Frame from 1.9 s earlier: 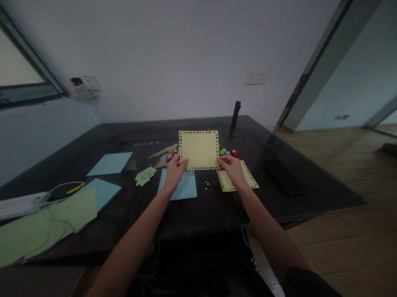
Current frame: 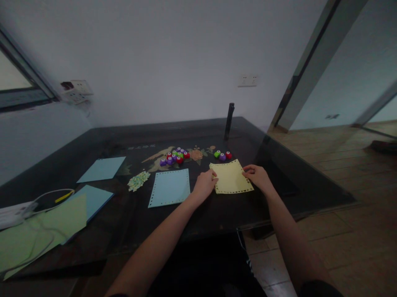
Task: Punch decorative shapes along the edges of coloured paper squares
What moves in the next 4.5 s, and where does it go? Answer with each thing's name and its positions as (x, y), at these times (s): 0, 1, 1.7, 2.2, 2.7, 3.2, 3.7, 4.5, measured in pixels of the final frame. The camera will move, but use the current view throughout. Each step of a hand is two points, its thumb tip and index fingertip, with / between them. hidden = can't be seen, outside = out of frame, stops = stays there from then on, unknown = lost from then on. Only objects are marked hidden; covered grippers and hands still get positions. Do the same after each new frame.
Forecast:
blue paper square with punched border: (170, 187) (170, 187) (170, 187) (170, 187) (170, 187) (169, 188) (167, 186) (171, 158)
left hand: (216, 180)/(217, 178) (217, 179)/(216, 173) (220, 175)/(217, 165) (170, 168)/(174, 166) (170, 179)/(168, 171) (170, 179)/(169, 172) (165, 170)/(165, 168) (164, 166)/(166, 166)
right hand: (243, 174)/(243, 171) (243, 173)/(244, 170) (243, 170)/(241, 169) (217, 166)/(215, 164) (181, 178)/(184, 168) (182, 179)/(184, 169) (182, 178)/(183, 166) (185, 165)/(185, 165)

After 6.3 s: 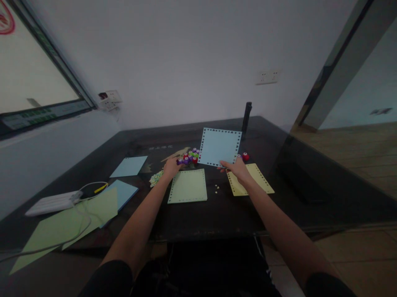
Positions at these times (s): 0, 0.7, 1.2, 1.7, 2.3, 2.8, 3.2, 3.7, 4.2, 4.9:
blue paper square with punched border: (220, 148) (226, 144) (229, 145) (228, 146) (226, 148) (224, 150) stops
small purple craft punch: (179, 161) (208, 169) stops
left hand: (183, 165)/(182, 160) (214, 169)/(214, 167) (214, 170)/(212, 166) (214, 170)/(213, 166) (214, 169)/(213, 167) (213, 168)/(212, 166) (211, 166)/(211, 167) (213, 168)/(212, 167) (215, 171)/(212, 167) (213, 168)/(212, 167)
right hand: (220, 162)/(221, 161) (223, 160)/(225, 159) (223, 162)/(228, 161) (223, 163)/(227, 161) (223, 164)/(228, 163) stops

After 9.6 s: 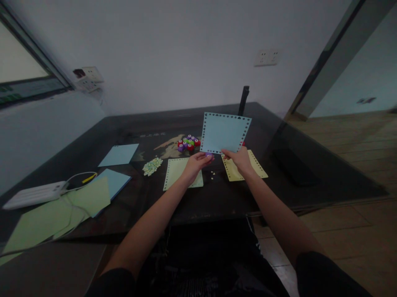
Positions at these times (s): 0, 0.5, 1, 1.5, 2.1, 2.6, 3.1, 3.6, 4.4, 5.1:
blue paper square with punched border: (225, 134) (226, 133) (226, 133) (226, 132) (226, 132) (252, 118) (267, 129) (265, 129) (253, 134) (244, 141)
small purple craft punch: (209, 156) (213, 166) (211, 168) (210, 162) (210, 162) (212, 158) (218, 146) (223, 144) hidden hidden
left hand: (213, 157)/(212, 155) (217, 169)/(218, 164) (213, 164)/(214, 166) (211, 157)/(213, 164) (214, 163)/(214, 162) (210, 154)/(212, 155) (222, 148)/(221, 146) (226, 147)/(224, 145) (226, 139)/(227, 145) (225, 153)/(224, 148)
right hand: (222, 150)/(226, 152) (223, 150)/(226, 151) (223, 150)/(226, 151) (223, 150)/(226, 152) (223, 150)/(226, 152) (240, 139)/(244, 139) (255, 146)/(259, 145) (252, 148)/(254, 150) (246, 152)/(248, 156) (258, 147)/(259, 144)

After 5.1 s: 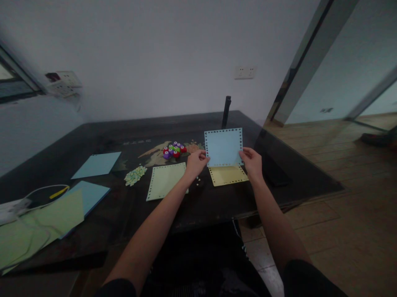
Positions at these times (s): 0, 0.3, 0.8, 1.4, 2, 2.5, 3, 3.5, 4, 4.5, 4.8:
blue paper square with punched border: (224, 148) (225, 157) (229, 170) (228, 163) (227, 169) stops
left hand: (209, 159)/(208, 154) (212, 166)/(209, 160) (211, 174)/(212, 172) (211, 172)/(211, 171) (212, 175)/(212, 172) (212, 175)/(213, 174) (209, 169)/(210, 170) (162, 169)/(164, 165) (168, 177)/(166, 165) stops
right hand: (239, 152)/(239, 150) (240, 158)/(240, 156) (241, 164)/(241, 165) (243, 160)/(242, 161) (240, 166)/(240, 165) (240, 167)/(242, 167) (239, 163)/(240, 164) (189, 161)/(188, 162) (180, 173)/(179, 164) (180, 172)/(180, 165) (183, 170)/(181, 163)

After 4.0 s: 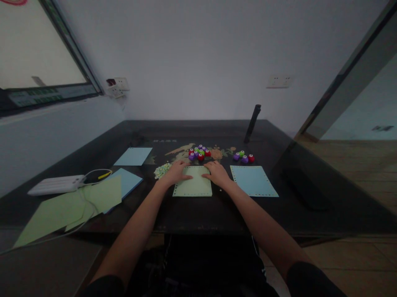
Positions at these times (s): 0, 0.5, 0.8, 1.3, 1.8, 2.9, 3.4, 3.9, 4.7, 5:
green paper square with punched border: (194, 181) (194, 180) (194, 180) (195, 173) (202, 157) (175, 141) (179, 143) (180, 142) (206, 147) (206, 149)
small green craft punch: hidden hidden hidden hidden hidden hidden hidden (201, 150) (221, 165) (222, 165)
left hand: (192, 177)/(190, 165) (192, 177)/(190, 166) (191, 176)/(190, 165) (188, 163)/(184, 160) (193, 165)/(193, 165) (184, 156)/(183, 160) (188, 158)/(188, 161) (188, 158)/(188, 162) (214, 163)/(213, 162) (215, 167)/(212, 165)
right hand: (203, 175)/(204, 167) (204, 175)/(204, 167) (207, 172)/(206, 165) (205, 169)/(206, 167) (213, 157)/(214, 157) (205, 153)/(205, 158) (200, 151)/(202, 150) (202, 152)/(202, 150) (222, 166)/(221, 161) (224, 165)/(224, 162)

